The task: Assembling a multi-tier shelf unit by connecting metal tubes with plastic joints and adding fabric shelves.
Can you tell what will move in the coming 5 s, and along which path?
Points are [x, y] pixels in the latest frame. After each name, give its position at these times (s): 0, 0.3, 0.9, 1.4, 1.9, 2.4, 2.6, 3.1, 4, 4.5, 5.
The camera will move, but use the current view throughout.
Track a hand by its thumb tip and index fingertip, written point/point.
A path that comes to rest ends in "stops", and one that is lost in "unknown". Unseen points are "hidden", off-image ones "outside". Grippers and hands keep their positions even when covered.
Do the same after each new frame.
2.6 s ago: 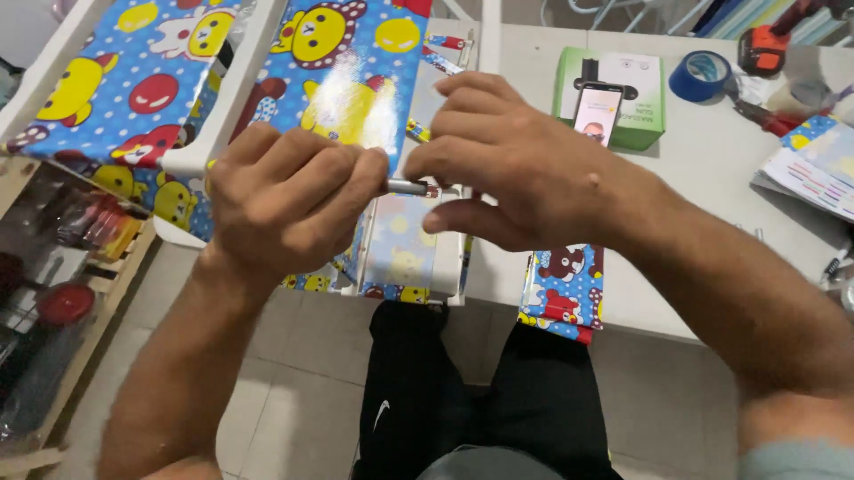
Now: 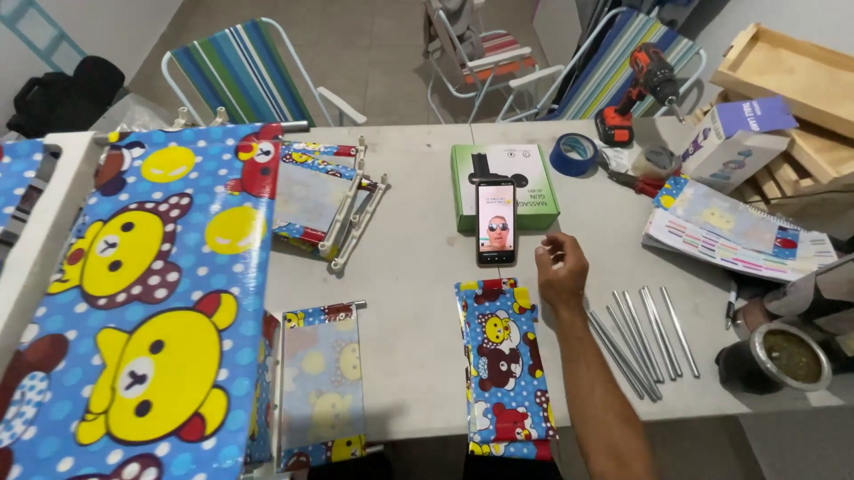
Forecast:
right hand: [539, 249]/[546, 238] [502, 251]/[517, 238] [529, 267]/[552, 237] [494, 257]/[505, 235] [509, 241]/[530, 212] [513, 400]/[520, 375] outside outside outside outside outside

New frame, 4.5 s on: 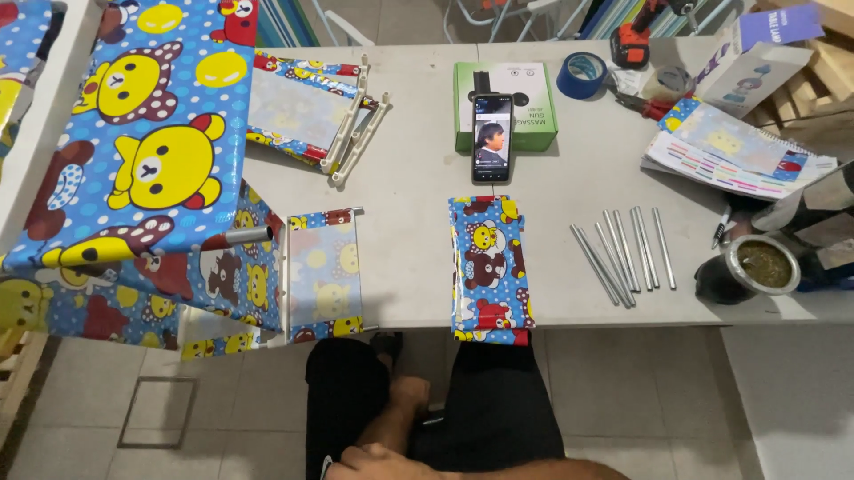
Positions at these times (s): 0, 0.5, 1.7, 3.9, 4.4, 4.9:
left hand: [423, 394]/[423, 398] [423, 399]/[423, 402] [424, 401]/[424, 401] [431, 394]/[429, 398] [440, 398]/[434, 397] [438, 395]/[436, 399]
right hand: [456, 475]/[365, 441] outside outside unknown

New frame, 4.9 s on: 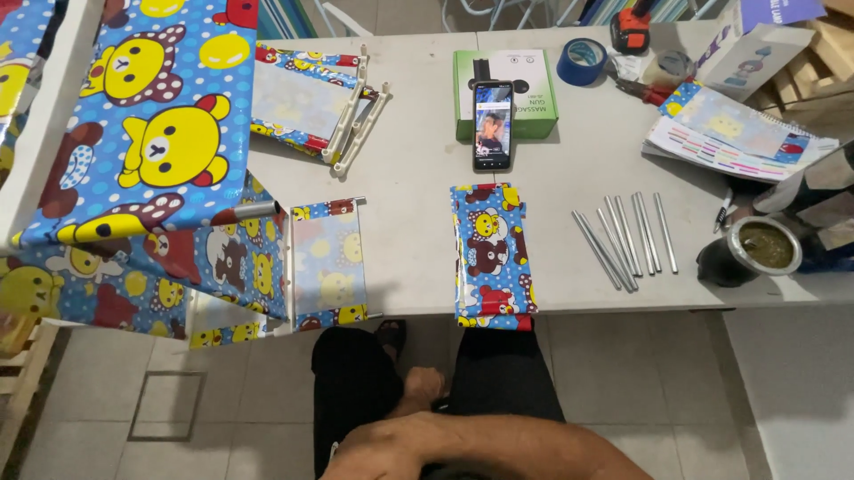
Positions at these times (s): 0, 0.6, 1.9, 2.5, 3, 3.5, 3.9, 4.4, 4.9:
shelf unit with cartoon fabric and white frame: [120, 207] [120, 207] [265, 202] [260, 216] [259, 229] [241, 231] [222, 240] [122, 263] [162, 252]
blue cartoon fabric shelf sleeve: [328, 264] [328, 264] [376, 299] [389, 309] [409, 329] [405, 356] [445, 352] [507, 254] [488, 259]
blue cartoon fabric shelf sleeve: [153, 117] [153, 117] [306, 44] [301, 51] [307, 63] [313, 68] [310, 71] [196, 81] [235, 47]
metal tube: [375, 316] [375, 316] [431, 271] [444, 281] [471, 296] [483, 322] [337, 392] [319, 366] [404, 395]
metal tube: [360, 201] [360, 201] hidden hidden hidden hidden hidden [382, 360] [394, 328]
left hand: [440, 388]/[438, 391] [266, 344]/[240, 345] [292, 288]/[303, 243] [337, 346]/[297, 356] [346, 375]/[298, 389] [331, 399]/[276, 418] [313, 414]/[252, 438] [241, 424]/[175, 468] [314, 430]/[301, 443]
right hand: outside [476, 374]/[473, 373] [418, 292]/[423, 296] [441, 298]/[433, 291] [459, 319]/[454, 314] [458, 334]/[468, 335] [496, 343]/[502, 324] [533, 230]/[534, 251] [366, 278]/[348, 263]

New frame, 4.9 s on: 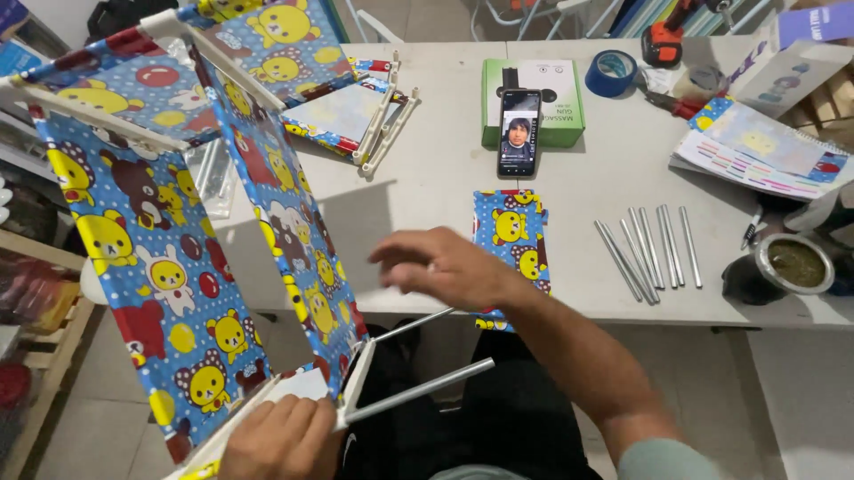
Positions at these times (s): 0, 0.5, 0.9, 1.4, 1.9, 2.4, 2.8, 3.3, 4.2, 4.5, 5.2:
shelf unit with cartoon fabric and white frame: [200, 240] [269, 279] [244, 301] [182, 196] [170, 204] [198, 177] [203, 171] [194, 174] [207, 179] [221, 169] [222, 161]
blue cartoon fabric shelf sleeve: [280, 51] [338, 128] [265, 119] [365, 156] [343, 165] [355, 127] [368, 128] [380, 119] [498, 248] [509, 248] [511, 247]
metal tube: [420, 389] [466, 414] [505, 433] [419, 381] [414, 355] [415, 328] [414, 325] [387, 328] [386, 305] [395, 299] [411, 298]
metal tube: [414, 324] [429, 369] [468, 339] hidden hidden hidden hidden [345, 215] [364, 197] [373, 191] [391, 187]
left hand: [336, 415]/[322, 426] [400, 442]/[381, 439] [186, 222]/[125, 158] [119, 271]/[102, 254] [164, 281]/[143, 269] [253, 260]/[242, 137] [254, 268]/[241, 140] [257, 262]/[239, 136] [259, 238]/[233, 118] [250, 246]/[227, 120] [213, 280]/[139, 227]
right hand: [393, 270]/[375, 256] [325, 327]/[347, 293] [337, 358]/[347, 345] [406, 304]/[393, 276] [471, 161]/[392, 163] [400, 111]/[387, 127] [421, 112]/[396, 123] [489, 94]/[466, 107] [531, 258]/[551, 272] [537, 260]/[570, 260] [551, 259]/[570, 236]

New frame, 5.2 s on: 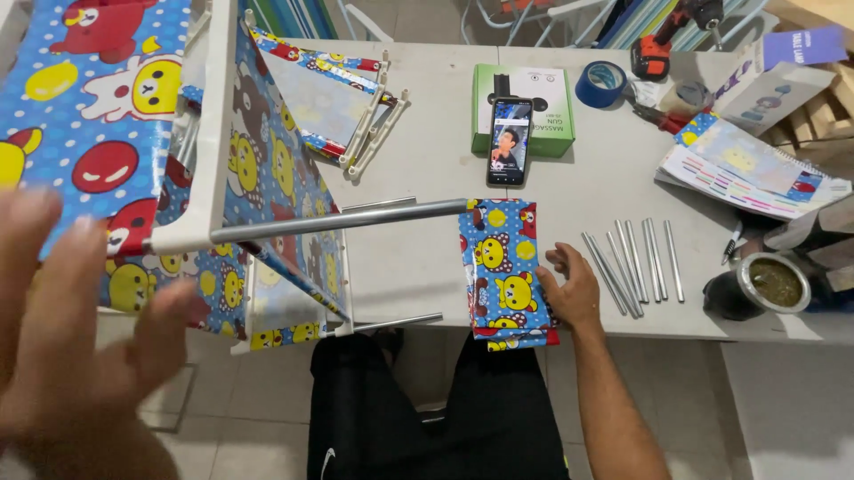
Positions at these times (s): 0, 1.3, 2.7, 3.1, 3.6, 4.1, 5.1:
shelf unit with cartoon fabric and white frame: [194, 173] [231, 209] [227, 218] [231, 219] [218, 204] [252, 195] [176, 222]
metal tube: [398, 321] [382, 351] [405, 364] [411, 358] [555, 246] [580, 254] [590, 275]
metal tube: [379, 203] [396, 245] [398, 252] [400, 252] [398, 263] [407, 299] [392, 316]
left hand: [180, 305]/[95, 247] [369, 314]/[349, 324] [376, 337]/[357, 347] [372, 330]/[355, 341] [350, 318]/[331, 326] [359, 340]/[341, 303] [365, 353]/[346, 317]
right hand: [537, 269]/[557, 246] [399, 344]/[420, 339] [415, 364]/[442, 359] [423, 361]/[447, 356] [560, 270]/[564, 278] [590, 276]/[597, 273] [395, 321]/[423, 314]

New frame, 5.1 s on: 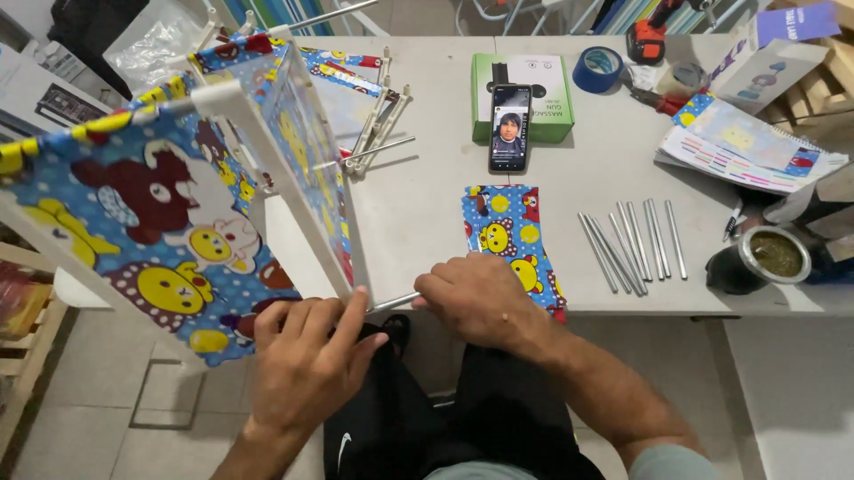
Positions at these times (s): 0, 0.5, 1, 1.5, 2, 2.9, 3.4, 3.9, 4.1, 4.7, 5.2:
shelf unit with cartoon fabric and white frame: [200, 207] [208, 223] [197, 226] [202, 218] [216, 215] stops
metal tube: [404, 300] [400, 318] [404, 320] [407, 319] [418, 327] [418, 327] [418, 330] [421, 319] [423, 325] [427, 324] [431, 321]
left hand: [383, 330]/[364, 296] [356, 313]/[367, 307] [379, 323]/[364, 320] [364, 325]/[373, 323] [376, 334]/[383, 324] [371, 332]/[380, 327] [380, 334]/[387, 326] [375, 326]/[387, 322] [380, 330]/[391, 324] stops
right hand: [409, 302]/[435, 295] [407, 315]/[441, 311] [410, 316]/[433, 301] [417, 326]/[443, 316] [422, 327]/[452, 327] [426, 331]/[446, 316] [431, 337]/[448, 326] [430, 322]/[447, 306] [431, 329]/[457, 319] [439, 326]/[462, 319] [443, 324]/[460, 308]

